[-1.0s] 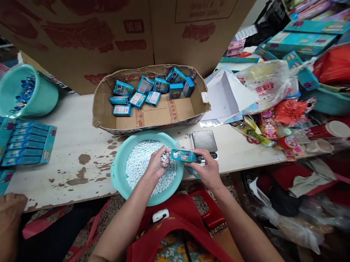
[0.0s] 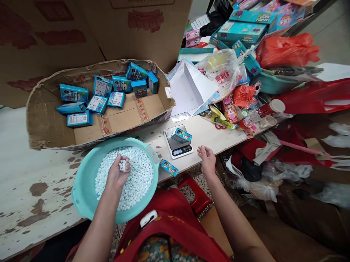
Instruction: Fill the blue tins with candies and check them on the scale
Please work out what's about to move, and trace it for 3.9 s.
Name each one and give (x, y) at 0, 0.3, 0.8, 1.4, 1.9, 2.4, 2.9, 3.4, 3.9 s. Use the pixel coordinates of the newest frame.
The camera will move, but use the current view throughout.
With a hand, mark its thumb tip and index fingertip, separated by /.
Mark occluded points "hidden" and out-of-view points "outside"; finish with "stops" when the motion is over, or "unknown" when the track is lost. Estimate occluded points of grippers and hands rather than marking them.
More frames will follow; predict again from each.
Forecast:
blue candy tin: (182, 136) (182, 136) (182, 136) (171, 141) (130, 165) (80, 178) (34, 190) (39, 188) (39, 188)
blue candy tin: (169, 168) (169, 168) (169, 168) (169, 168) (169, 168) (170, 168) (180, 137) stops
left hand: (121, 155)/(125, 157) (124, 154)/(126, 160) (128, 154)/(130, 156) (124, 157)/(123, 157) (121, 173)/(120, 163) unknown
right hand: (203, 148)/(202, 147) (204, 147)/(203, 146) (201, 142)/(199, 140) (170, 147)/(174, 139) (136, 170)/(136, 159) (166, 172)/(171, 158) (176, 141)/(182, 136) (203, 151)/(205, 148) (204, 152)/(204, 149)

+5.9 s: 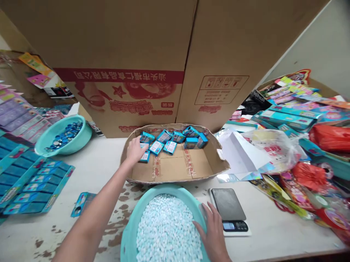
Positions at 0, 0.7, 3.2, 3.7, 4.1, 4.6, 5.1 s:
blue candy tin: (143, 147) hidden (188, 248) (186, 241) (187, 241) (187, 242) (207, 249)
right hand: (196, 221)/(203, 205) (197, 220)/(204, 206) (186, 255)/(189, 222) (183, 253)/(185, 236) (182, 254)/(185, 234) (184, 253)/(186, 235) (202, 261)/(203, 237)

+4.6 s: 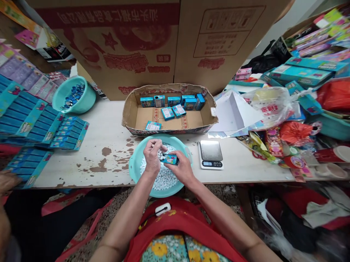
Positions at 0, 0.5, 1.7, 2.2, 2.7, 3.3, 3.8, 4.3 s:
blue candy tin: (169, 159) (180, 162) (169, 160) (169, 162) (168, 162) (208, 149) (217, 143) (216, 146)
blue candy tin: (153, 127) (153, 127) (153, 127) (153, 127) (153, 127) (155, 125) (157, 112) (172, 161)
left hand: (160, 141)/(160, 144) (160, 146)/(161, 148) (155, 141)/(156, 146) (156, 140)/(158, 147) (157, 140)/(160, 151) (162, 122)/(158, 118) (167, 112)/(163, 110) (171, 147)/(177, 150)
right hand: (166, 162)/(168, 154) (175, 164)/(180, 155) (165, 164)/(168, 156) (164, 163)/(168, 156) (160, 162)/(163, 156) (206, 145)/(213, 142) (207, 148)/(221, 138) (172, 174)/(183, 148)

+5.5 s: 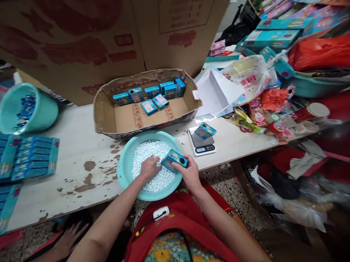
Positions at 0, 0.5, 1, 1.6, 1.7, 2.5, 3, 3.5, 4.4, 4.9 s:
blue candy tin: (174, 161) (157, 161) (160, 166) (156, 160) (155, 160) (160, 158) (168, 157) (166, 159) (161, 161) (162, 161)
left hand: (162, 163)/(160, 162) (149, 153)/(150, 155) (145, 146)/(145, 147) (140, 142)/(141, 145) (140, 141)/(141, 144) (146, 143)/(148, 146) (159, 161)/(154, 158) (150, 153)/(150, 155) (141, 145)/(145, 152) (148, 144)/(150, 151)
right hand: (173, 163)/(179, 157) (152, 167)/(160, 157) (155, 167)/(160, 157) (152, 164)/(153, 156) (152, 164)/(153, 156) (154, 164)/(158, 155) (166, 161)/(169, 151) (165, 164)/(166, 156) (158, 167)/(160, 158) (159, 166)/(160, 158)

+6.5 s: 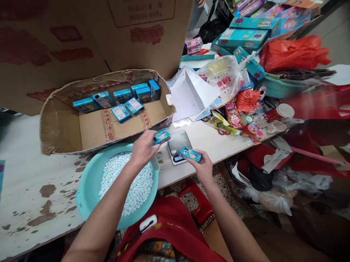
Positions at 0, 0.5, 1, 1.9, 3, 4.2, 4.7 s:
blue candy tin: (161, 138) (100, 167) (31, 200) (34, 202) stops
blue candy tin: (191, 154) (180, 142) (180, 142) (182, 143) (127, 182) (129, 183) (163, 160)
right hand: (188, 159)/(194, 152) (194, 154)/(197, 149) (200, 162)/(200, 160) (178, 146)/(184, 140) (115, 196)/(114, 184) (118, 193)/(119, 183) (159, 167)/(164, 156)

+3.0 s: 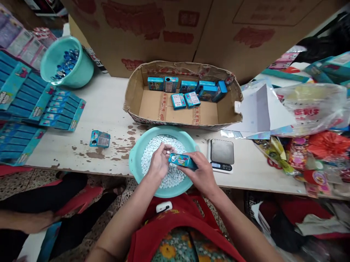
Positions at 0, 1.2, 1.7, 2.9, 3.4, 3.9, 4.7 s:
blue candy tin: (182, 161) (178, 162) (216, 159) (230, 150) stops
blue candy tin: (178, 101) (178, 101) (178, 101) (184, 161) (182, 157) (172, 160) (170, 160)
left hand: (166, 142)/(171, 147) (163, 138)/(165, 151) (174, 141)/(171, 139) (176, 146)/(174, 138) (175, 168)/(173, 167) (167, 145)/(167, 148) (169, 138)/(167, 147)
right hand: (177, 167)/(179, 157) (174, 166)/(178, 158) (222, 163)/(227, 156) (198, 161)/(201, 153) (191, 159)/(197, 154) (172, 164)/(177, 157) (173, 163)/(175, 156)

